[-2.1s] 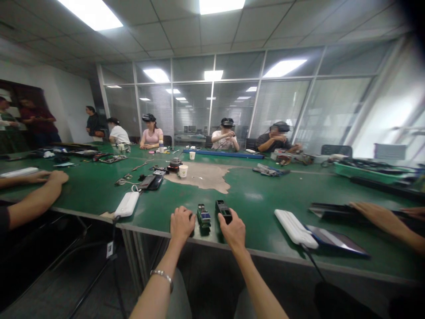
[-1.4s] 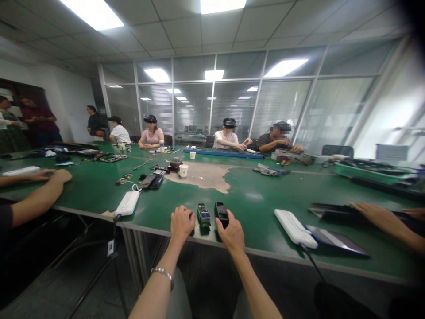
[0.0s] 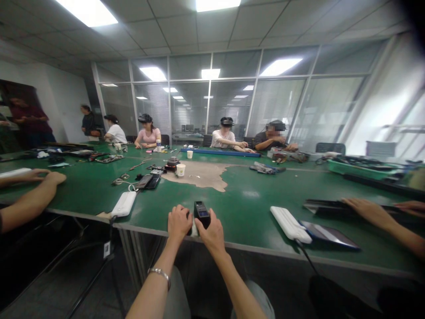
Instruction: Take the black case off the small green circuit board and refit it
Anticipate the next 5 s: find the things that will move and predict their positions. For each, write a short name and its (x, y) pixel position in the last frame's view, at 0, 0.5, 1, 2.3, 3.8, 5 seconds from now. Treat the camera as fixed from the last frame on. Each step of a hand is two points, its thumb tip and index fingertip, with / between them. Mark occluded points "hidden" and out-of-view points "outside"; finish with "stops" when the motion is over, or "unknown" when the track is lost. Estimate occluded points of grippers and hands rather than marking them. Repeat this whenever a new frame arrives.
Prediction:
black plastic case: (202, 214) (202, 209) (219, 209) (218, 213) (201, 211) (201, 213)
right hand: (198, 219)/(210, 209) (201, 214)/(206, 206) (220, 213)/(226, 208) (217, 217)/(224, 210) (197, 216)/(207, 205) (199, 218)/(208, 208)

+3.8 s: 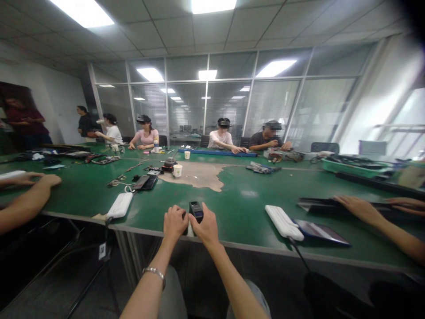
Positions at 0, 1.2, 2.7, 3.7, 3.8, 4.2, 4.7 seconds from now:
black plastic case: (196, 211) (197, 213) (198, 210) (218, 209) stops
right hand: (192, 216)/(202, 204) (194, 218)/(203, 208) (197, 215)/(203, 208) (217, 213)/(223, 207) (217, 214)/(224, 206) (217, 213)/(226, 204) (216, 211)/(222, 204)

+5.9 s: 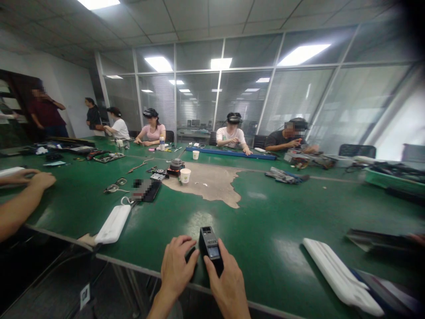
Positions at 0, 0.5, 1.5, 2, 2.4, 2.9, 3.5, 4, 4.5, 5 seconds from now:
black plastic case: (211, 247) (211, 244) (232, 243) (233, 244) (233, 244) (232, 244) (232, 234) (211, 237) (211, 243) (210, 245)
left hand: (196, 249)/(197, 242) (196, 249)/(197, 242) (197, 249)/(197, 244) (194, 246)/(196, 250) (194, 239)/(196, 244) (195, 242)/(197, 247) stops
right hand: (210, 257)/(219, 240) (207, 252)/(220, 237) (230, 251)/(242, 237) (227, 251)/(243, 236) (228, 251)/(244, 237) (229, 252)/(242, 239) (233, 245)/(243, 233) (207, 243)/(220, 228) (206, 250)/(221, 234) (206, 255)/(220, 237)

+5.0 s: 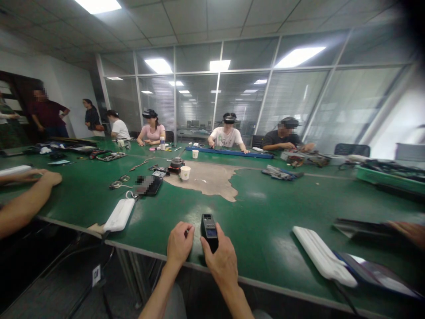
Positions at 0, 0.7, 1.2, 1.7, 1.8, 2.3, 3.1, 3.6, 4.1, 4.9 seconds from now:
black plastic case: (209, 230) (210, 232) (210, 231) (222, 218) (230, 220) (231, 232) (229, 228) (211, 222) (208, 231) (210, 231)
right hand: (205, 238)/(218, 223) (206, 239)/(219, 225) (207, 237)/(218, 226) (221, 226)/(231, 214) (227, 227)/(239, 216) (229, 237)/(239, 226) (227, 234)/(237, 222) (209, 228)/(219, 215) (207, 239)/(216, 224) (206, 239)/(218, 221)

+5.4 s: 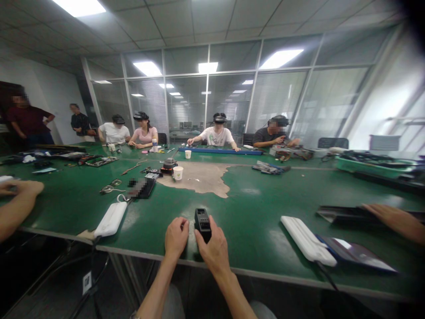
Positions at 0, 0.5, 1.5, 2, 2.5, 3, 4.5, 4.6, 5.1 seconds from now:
black plastic case: (203, 223) (224, 222) (221, 225) (216, 216) (200, 222) (202, 226) (214, 215) (223, 217) (225, 225)
right hand: (199, 230)/(210, 215) (222, 227)/(232, 215) (220, 233)/(226, 217) (217, 220)/(222, 210) (199, 229)/(204, 213) (199, 234)/(209, 217) (213, 221)/(222, 210) (220, 222)/(229, 212) (222, 231)/(232, 219)

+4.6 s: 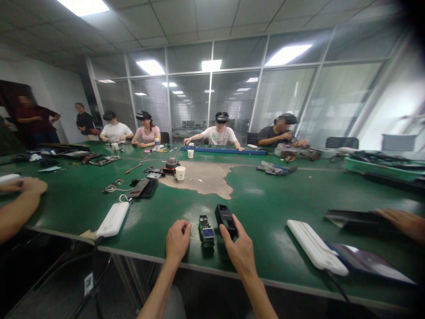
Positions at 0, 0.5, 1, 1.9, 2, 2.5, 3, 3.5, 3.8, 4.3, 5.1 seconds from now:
black plastic case: (226, 221) (228, 229) (229, 230) (209, 222) (207, 223) (205, 230) (204, 226) (205, 226) (213, 213) (226, 225) (224, 226)
right hand: (223, 226)/(233, 215) (225, 235)/(235, 222) (225, 236)/(237, 222) (208, 229)/(215, 215) (205, 230)/(212, 215) (203, 239)/(210, 221) (203, 236)/(207, 220) (202, 234)/(208, 219) (211, 221)/(219, 207) (225, 231)/(233, 217) (223, 234)/(229, 219)

